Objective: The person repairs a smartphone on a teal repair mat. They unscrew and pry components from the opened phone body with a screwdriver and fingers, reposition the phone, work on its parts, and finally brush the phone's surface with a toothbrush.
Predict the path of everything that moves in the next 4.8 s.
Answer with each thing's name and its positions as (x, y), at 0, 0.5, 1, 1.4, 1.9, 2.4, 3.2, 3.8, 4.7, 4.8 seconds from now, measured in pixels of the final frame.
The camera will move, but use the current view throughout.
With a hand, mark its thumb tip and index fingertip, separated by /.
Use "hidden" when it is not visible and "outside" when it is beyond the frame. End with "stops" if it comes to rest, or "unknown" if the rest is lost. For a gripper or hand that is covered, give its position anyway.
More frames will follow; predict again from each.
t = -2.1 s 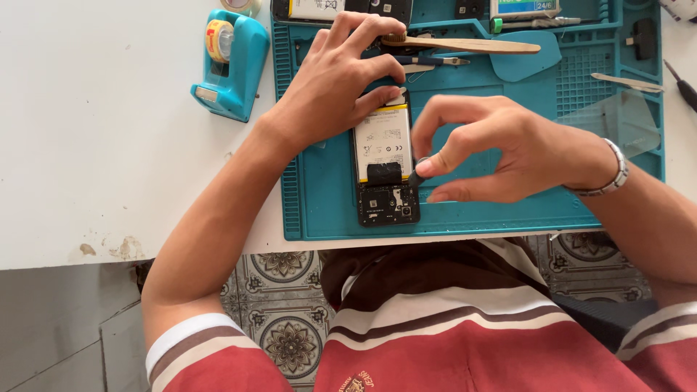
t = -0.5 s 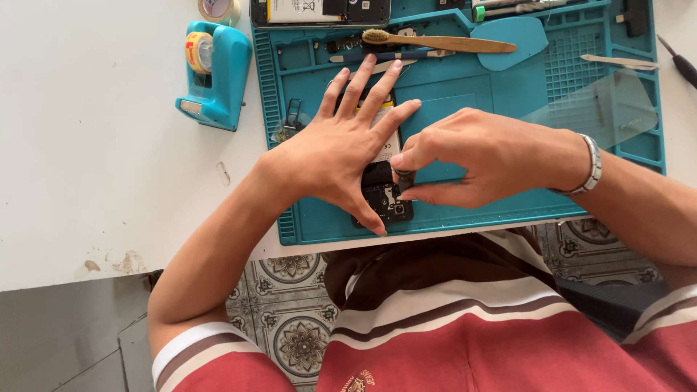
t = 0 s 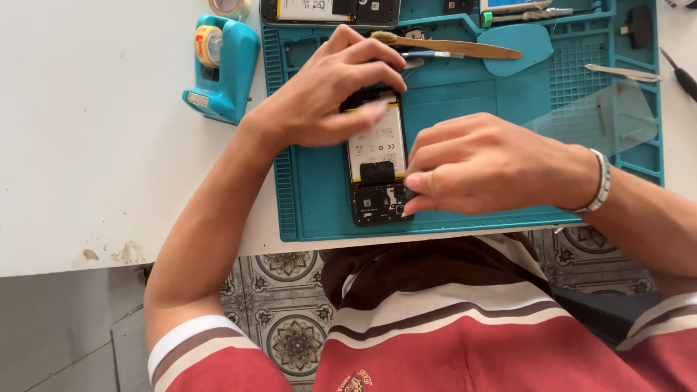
left hand: (378, 118)/(396, 91) (391, 86)/(395, 84) (396, 90)/(396, 83) (394, 85)/(398, 85) (395, 87)/(397, 86) (397, 90)/(397, 84) (401, 95)/(400, 84) (403, 98)/(401, 86) (389, 137)/(408, 88) (378, 177)/(412, 93)
right hand: (411, 211)/(419, 184) (400, 220)/(421, 202) (412, 222)/(406, 200) (431, 205)/(412, 191) (417, 214)/(411, 195) (431, 213)/(405, 198) (413, 215)/(402, 184) (413, 211)/(395, 187) stops

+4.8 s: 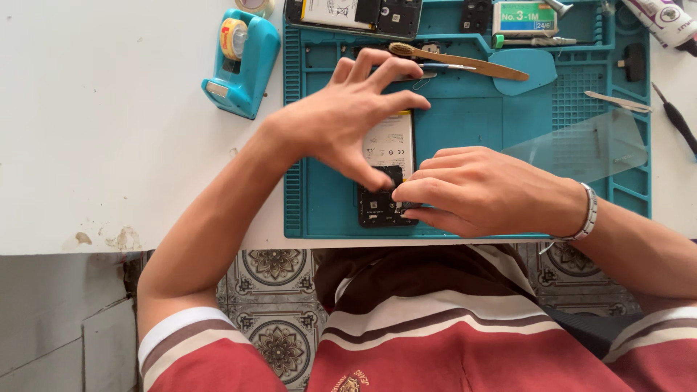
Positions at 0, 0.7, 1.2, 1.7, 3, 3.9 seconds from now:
left hand: (380, 183)/(420, 104) (382, 207)/(424, 106) (384, 209)/(426, 106) unknown
right hand: (416, 220)/(400, 197) (416, 223)/(392, 201) (418, 224)/(400, 207) (419, 224)/(399, 207) (425, 236)/(396, 199) (426, 240)/(392, 214)

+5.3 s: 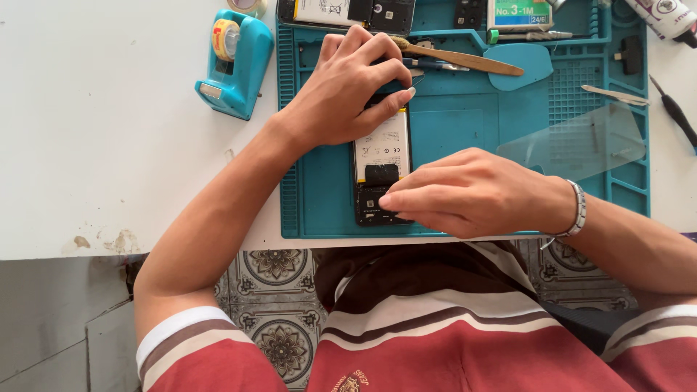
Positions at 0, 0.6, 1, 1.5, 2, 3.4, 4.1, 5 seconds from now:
dark precision screwdriver: hidden (407, 188) (410, 197) (407, 205) (403, 205) hidden hidden (420, 223)
right hand: (410, 217)/(388, 198) (415, 210)/(390, 193) (419, 217)/(403, 190) (424, 219)/(403, 203) (423, 213)/(397, 201) (422, 231)/(396, 214) (425, 246)/(412, 238) (415, 227)/(426, 221)

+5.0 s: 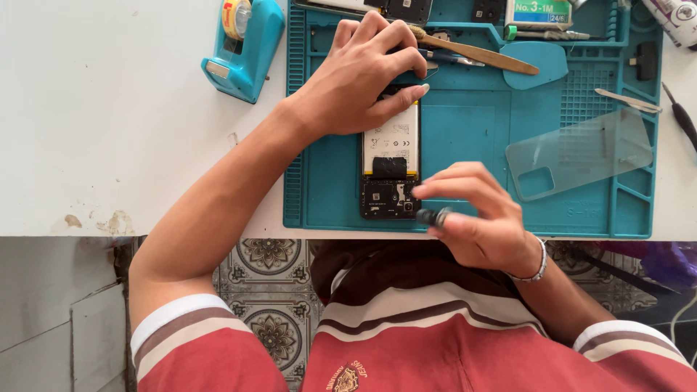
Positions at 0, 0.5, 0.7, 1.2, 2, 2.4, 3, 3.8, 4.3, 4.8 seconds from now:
dark precision screwdriver: (430, 217) (434, 218) (439, 216) (434, 222) (430, 218) (424, 219) (422, 214) (434, 206) (418, 212) (412, 208)
right hand: (424, 220)/(438, 214) (424, 226)/(441, 218) (419, 225)/(437, 214) (424, 224)/(434, 219) (415, 225)/(439, 215) (407, 240)/(435, 220) (415, 232)/(432, 212) (414, 216)/(450, 198) (406, 224)/(433, 203) (406, 218)/(422, 201)

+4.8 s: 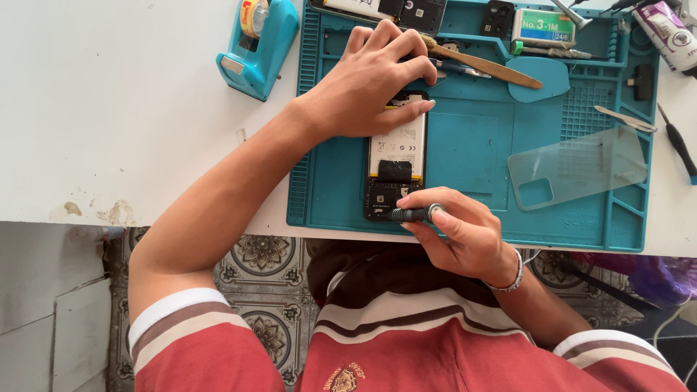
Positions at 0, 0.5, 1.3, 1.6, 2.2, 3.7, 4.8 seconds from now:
dark precision screwdriver: (416, 215) (390, 235) (402, 226) (410, 224) (401, 221) (407, 216) (364, 231)
right hand: (409, 224)/(428, 207) (383, 249)/(398, 246) (387, 249)/(409, 228) (398, 240)/(427, 222) (390, 229)/(404, 213) (394, 223)/(424, 202) (369, 232)/(363, 238)

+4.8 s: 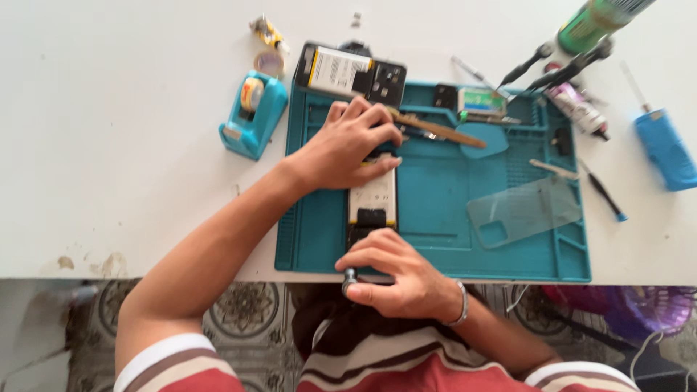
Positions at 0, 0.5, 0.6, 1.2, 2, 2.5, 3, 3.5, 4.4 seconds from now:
dark precision screwdriver: (350, 281) (353, 261) (356, 255) (326, 262) (337, 281) (344, 263) (341, 260) hidden hidden
left hand: (395, 166)/(394, 145) (390, 162)/(391, 140) (390, 161)/(391, 139) (375, 156)/(377, 134) (376, 171)/(377, 149) stops
right hand: (354, 282)/(349, 286) (357, 266)/(354, 267) (354, 262)/(355, 259) (333, 268)/(323, 272) (332, 286)/(327, 291) (330, 288)/(334, 271) (330, 270)/(331, 261) (324, 282)/(325, 262) (329, 275)/(331, 262)

